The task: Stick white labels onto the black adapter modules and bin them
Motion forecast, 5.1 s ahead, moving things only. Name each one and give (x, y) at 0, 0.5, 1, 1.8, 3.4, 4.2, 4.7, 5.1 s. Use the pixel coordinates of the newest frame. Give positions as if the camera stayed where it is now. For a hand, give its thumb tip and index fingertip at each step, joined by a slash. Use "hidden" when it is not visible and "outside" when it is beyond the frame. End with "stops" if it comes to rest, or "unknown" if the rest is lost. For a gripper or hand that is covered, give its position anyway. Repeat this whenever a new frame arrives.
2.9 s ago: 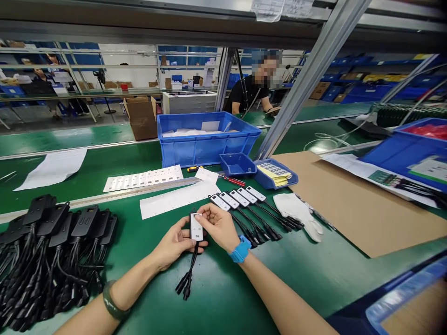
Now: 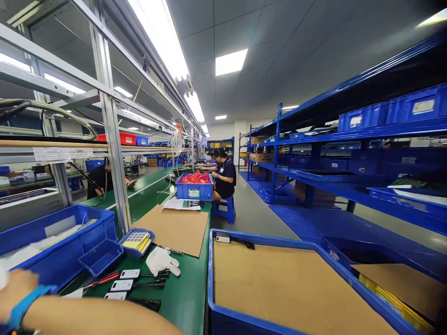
bunch of labelled adapter modules: (127, 287) (117, 327) outside outside outside (200, 275) (229, 252) (232, 255)

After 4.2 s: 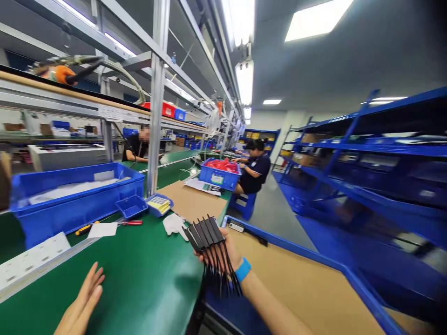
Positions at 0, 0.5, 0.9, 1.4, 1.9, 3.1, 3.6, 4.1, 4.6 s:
bunch of labelled adapter modules: (208, 240) (237, 234) (239, 237) hidden hidden (242, 243) stops
white label sheet: (31, 260) (31, 260) (31, 260) (31, 260) outside outside outside outside outside
right hand: (216, 228)/(195, 242) (241, 249)/(236, 227) (234, 243)/(238, 229) (118, 253)/(114, 256) (38, 269)/(45, 260) (120, 325)/(117, 329) outside outside (135, 308)/(133, 306)

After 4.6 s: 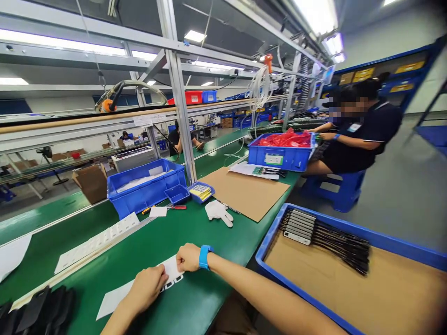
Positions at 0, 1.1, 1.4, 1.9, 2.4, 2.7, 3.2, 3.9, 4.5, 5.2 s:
white label sheet: (150, 282) (155, 282) (154, 287) (152, 288) (156, 286) (162, 282) (159, 284) (152, 288) (152, 286) (153, 278)
left hand: (166, 273)/(162, 281) (179, 264)/(178, 265) (180, 261)/(177, 265) (182, 266)/(178, 269) (176, 267)/(173, 267) (148, 299)/(145, 307) (143, 305)/(141, 308) (125, 312)/(126, 318) (127, 304)/(133, 302) (127, 296)/(130, 301)
right hand: (181, 269)/(180, 267) (189, 251)/(190, 253) (179, 265)/(181, 261) (185, 266)/(185, 265) (181, 266)/(183, 266) (185, 268)/(186, 270) (161, 286)/(162, 292) (151, 294)/(152, 296) (149, 290)/(150, 293) (161, 276)/(163, 275)

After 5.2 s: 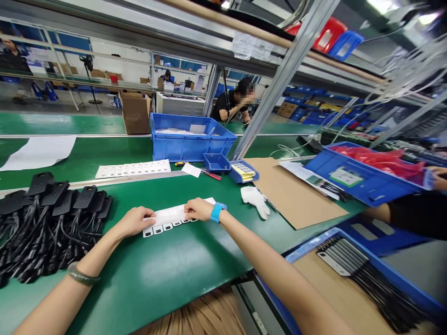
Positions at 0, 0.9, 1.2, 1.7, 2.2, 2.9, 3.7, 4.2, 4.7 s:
white label sheet: (175, 217) (174, 209) (169, 206) (175, 207) (155, 187) (151, 188) stops
black adapter module with cables: hidden hidden hidden hidden hidden (142, 205) (166, 217) stops
white label: hidden hidden hidden hidden (217, 176) (171, 194) (168, 219) stops
left hand: (155, 221)/(155, 224) (144, 223)/(141, 222) (135, 209)/(136, 204) (138, 217)/(129, 192) (118, 197)/(109, 177) (153, 206)/(150, 209) (172, 228)/(167, 217) stops
right hand: (184, 219)/(186, 219) (203, 198)/(205, 199) (210, 179)/(205, 176) (208, 191)/(207, 190) (224, 179)/(224, 179) (180, 186)/(181, 188) (169, 208)/(171, 210) stops

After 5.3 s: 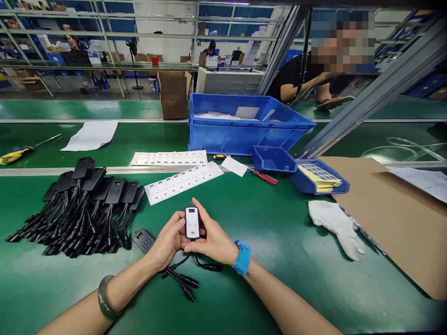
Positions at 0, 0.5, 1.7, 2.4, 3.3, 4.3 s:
white label sheet: (184, 182) (184, 182) (189, 186) (193, 184) stops
black adapter module with cables: (192, 223) (191, 218) (284, 210) stops
black adapter module with cables: (145, 242) (145, 242) (145, 242) (184, 223) (203, 230) (204, 233)
white label: hidden hidden hidden (212, 202) (204, 230) (204, 234)
left hand: (187, 218)/(193, 220) (186, 216)/(190, 208) (186, 210)/(182, 194) (185, 231)/(180, 206) (206, 248)/(203, 226) (208, 247)/(205, 230)
right hand: (185, 245)/(192, 198) (185, 230)/(194, 196) (215, 176)/(215, 178) (227, 195)/(224, 200) (207, 216)/(208, 219) (205, 219)/(207, 222)

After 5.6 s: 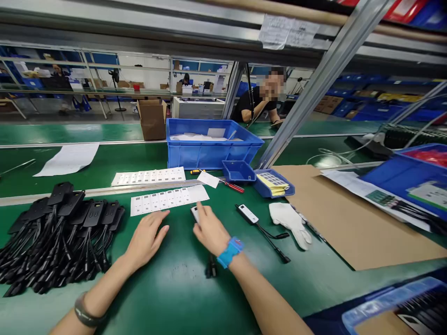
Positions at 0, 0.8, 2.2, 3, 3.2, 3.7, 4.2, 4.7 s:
black adapter module with cables: (197, 215) (240, 213) stops
white label: hidden hidden (182, 232) (181, 239) (182, 239) (176, 238) (172, 237) hidden
left hand: (169, 227)/(170, 212) (162, 233)/(161, 218) (179, 249)/(175, 231) (183, 249)/(179, 235) (183, 249)/(179, 236) (173, 239)/(175, 237) (174, 234)/(173, 230) (161, 228)/(159, 213)
right hand: (199, 225)/(197, 203) (198, 192)/(196, 194) (186, 218)/(189, 223) (183, 226)/(185, 228) (183, 225)/(186, 228) (173, 236)/(175, 220) (175, 234)/(170, 216) (219, 214)/(216, 198)

